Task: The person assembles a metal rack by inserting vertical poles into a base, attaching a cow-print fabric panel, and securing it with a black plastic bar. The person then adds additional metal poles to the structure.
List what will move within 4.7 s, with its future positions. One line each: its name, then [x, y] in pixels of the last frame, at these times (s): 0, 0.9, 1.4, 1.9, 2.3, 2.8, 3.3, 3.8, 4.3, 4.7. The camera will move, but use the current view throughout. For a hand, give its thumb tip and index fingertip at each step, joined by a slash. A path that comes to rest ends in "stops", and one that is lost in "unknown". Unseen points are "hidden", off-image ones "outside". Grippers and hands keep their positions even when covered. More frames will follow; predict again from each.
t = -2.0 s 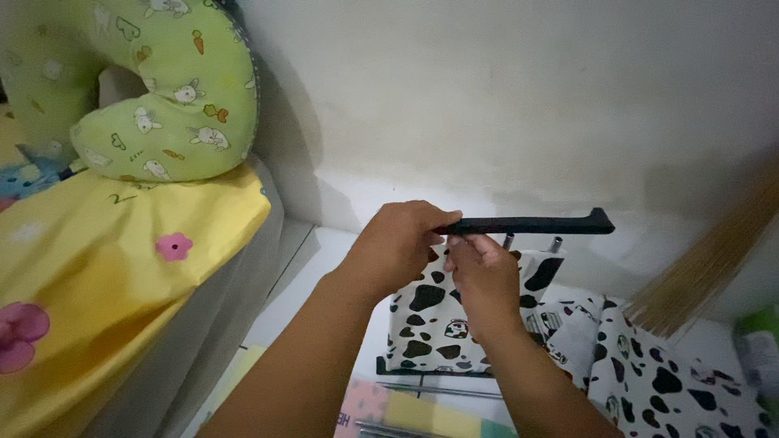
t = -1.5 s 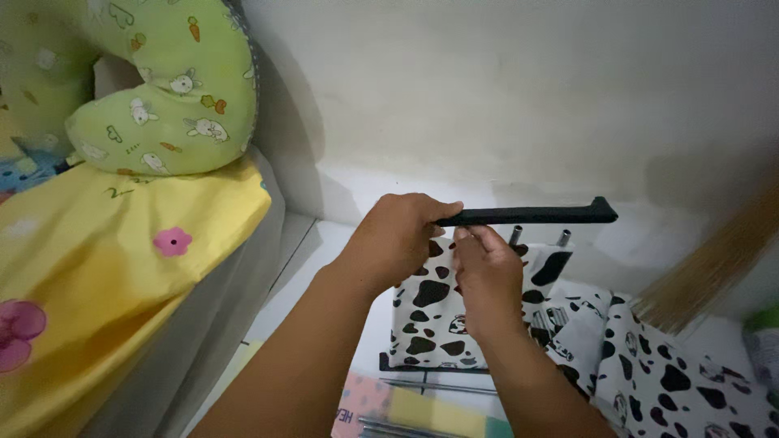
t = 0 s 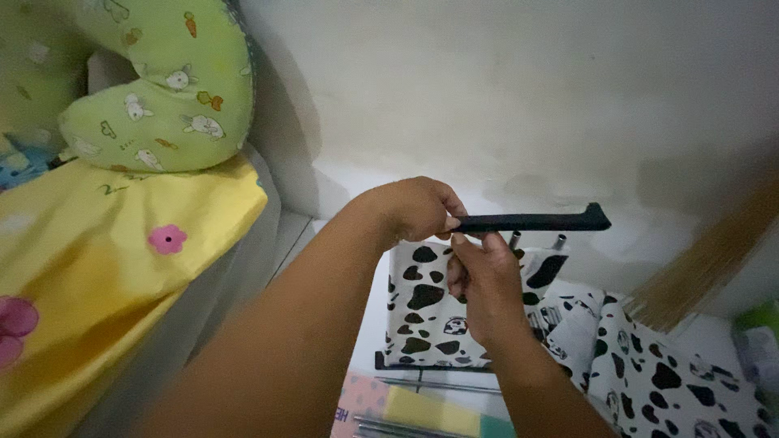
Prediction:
left hand: [456, 226]/[456, 223] [453, 218]/[462, 215] [452, 227]/[455, 219] [456, 228]/[463, 223] [487, 228]/[510, 207] [487, 234]/[504, 218] [482, 248]/[510, 211] [470, 246]/[510, 216] stops
right hand: [460, 236]/[454, 244] [458, 232]/[448, 238] [460, 237]/[447, 245] [513, 238]/[507, 230] [507, 235]/[493, 237] [510, 233]/[496, 240] [507, 235]/[498, 240] [506, 235]/[498, 236] [505, 241]/[498, 238] [506, 244]/[496, 242]

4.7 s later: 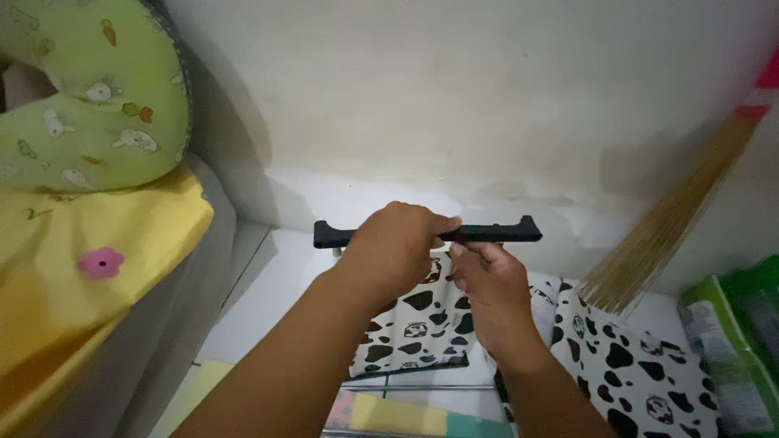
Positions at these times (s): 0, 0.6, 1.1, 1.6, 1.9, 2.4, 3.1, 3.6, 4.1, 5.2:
left hand: [416, 259]/[454, 224] [468, 247]/[467, 227] [459, 250]/[464, 221] [463, 249]/[468, 225] [460, 249]/[464, 227] [455, 263]/[462, 226] [456, 245]/[460, 225] [455, 247]/[457, 244] [455, 255]/[455, 236] [452, 225]/[442, 242]
right hand: [455, 249]/[446, 247] [496, 244]/[491, 230] [503, 238]/[497, 231] [508, 245]/[504, 239] [501, 247]/[497, 244] [507, 243]/[499, 239] [500, 246]/[503, 233] [504, 245]/[505, 239] [506, 236]/[516, 233] [512, 238]/[506, 223]

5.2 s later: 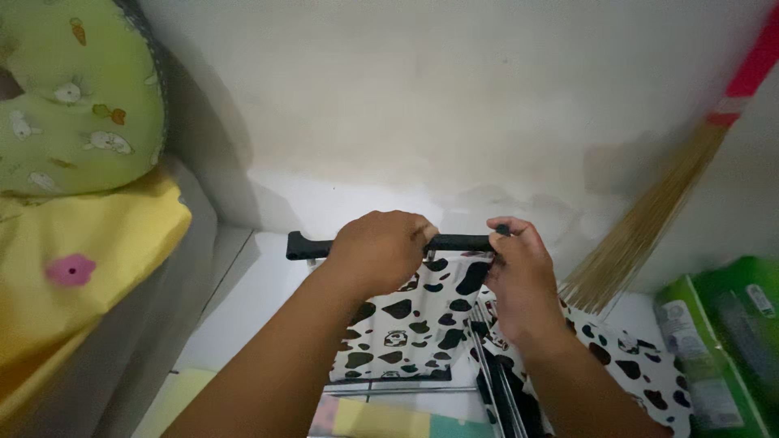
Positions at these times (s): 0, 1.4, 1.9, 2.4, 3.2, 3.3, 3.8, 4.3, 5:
black plastic bar: [399, 245] [393, 244] [395, 243] [391, 243] [406, 242] [413, 241] [414, 240] [402, 237] [394, 237]
cow-print fabric shelf panel: [399, 319] [388, 320] [386, 318] [383, 317] [384, 317] [390, 316] [391, 314] [383, 315] [389, 313]
left hand: [435, 228]/[426, 245] [359, 256]/[352, 238] [360, 259]/[354, 249] [328, 259]/[323, 246] [337, 269]/[315, 225] [337, 274]/[312, 221] [329, 268]/[298, 202] [319, 260]/[302, 199] [409, 239]/[422, 231]
right hand: [496, 240]/[490, 224] [436, 188]/[440, 177] [434, 156]/[445, 182] [411, 142]/[433, 168] [361, 167]/[375, 194] [352, 154]/[368, 183] [303, 179]/[316, 213] [475, 180]/[470, 187] [511, 179]/[511, 195]

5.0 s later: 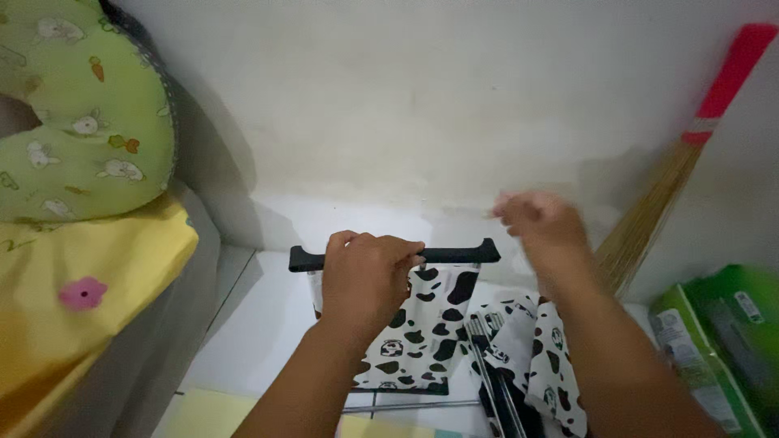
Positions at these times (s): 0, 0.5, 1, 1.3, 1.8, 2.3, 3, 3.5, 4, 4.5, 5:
black plastic bar: [396, 257] [401, 262] [400, 261] [398, 265] [399, 262] [402, 263] [377, 250] [303, 211] [261, 286] [280, 307] [292, 321]
cow-print fabric shelf panel: [393, 328] [393, 334] [387, 335] [383, 337] [382, 334] [392, 335] [375, 327] [372, 300] [360, 310] [362, 315] [367, 327]
left hand: [410, 258]/[422, 250] [414, 265]/[430, 256] [374, 265]/[379, 254] [375, 266]/[388, 261] [379, 263]/[392, 260] [371, 275]/[381, 239] [339, 266]/[352, 247] [264, 253]/[264, 242] [247, 321]/[257, 321] [270, 340]/[272, 323] [289, 374]/[285, 351]
right hand: [503, 199]/[504, 213] [481, 178]/[494, 206] [458, 181]/[474, 206] [438, 133]/[450, 173] [442, 184]/[448, 199] [452, 104]/[449, 159] [462, 203]/[463, 232] [475, 326]/[476, 341] [468, 343]/[471, 333] [463, 342]/[462, 327] [456, 353]/[461, 333]

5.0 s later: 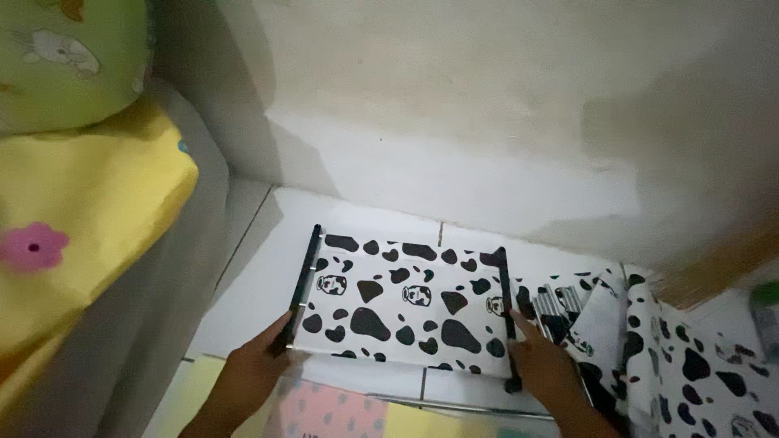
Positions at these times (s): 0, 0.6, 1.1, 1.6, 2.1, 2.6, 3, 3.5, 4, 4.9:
silver metal pole: hidden hidden hidden hidden hidden hidden outside [394, 363] [308, 294] [259, 289]
left hand: [295, 351]/[290, 318] [301, 347]/[286, 309] [309, 348]/[285, 310] [304, 361]/[291, 311] [308, 353]/[290, 300] [275, 327]/[277, 290] [248, 350]/[262, 322] [254, 351]/[264, 330] [275, 354]/[275, 319] [280, 344]/[284, 333]
right hand: [510, 341]/[514, 314] [507, 345]/[517, 318] [523, 303]/[527, 280] [509, 282]/[513, 257] [511, 283]/[519, 258] [438, 394]/[436, 384] [398, 416]/[401, 400] [384, 377]/[393, 358] [308, 292]/[324, 284] [255, 289]/[266, 282]

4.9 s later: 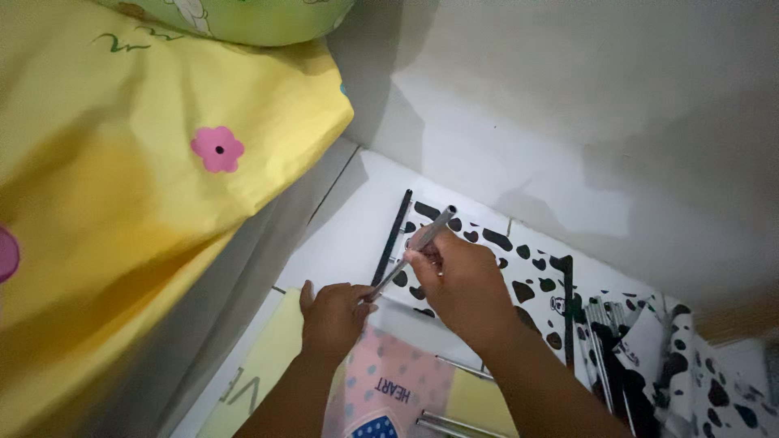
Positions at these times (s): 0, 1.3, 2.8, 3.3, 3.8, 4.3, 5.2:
cow-print fabric shelf panel: [476, 279] [482, 284] [489, 292] [475, 274] [482, 279] stops
left hand: [370, 308]/[371, 299] [380, 299]/[374, 296] [367, 300]/[372, 296] [381, 300]/[372, 299] [381, 295]/[373, 297] [380, 309]/[354, 297] [463, 380]/[450, 354]
right hand: [410, 255]/[414, 251] [415, 211]/[408, 212] [401, 223]/[400, 226] [407, 225]/[404, 231] [407, 219]/[405, 216] [571, 314]/[564, 305] [538, 425]/[535, 420]

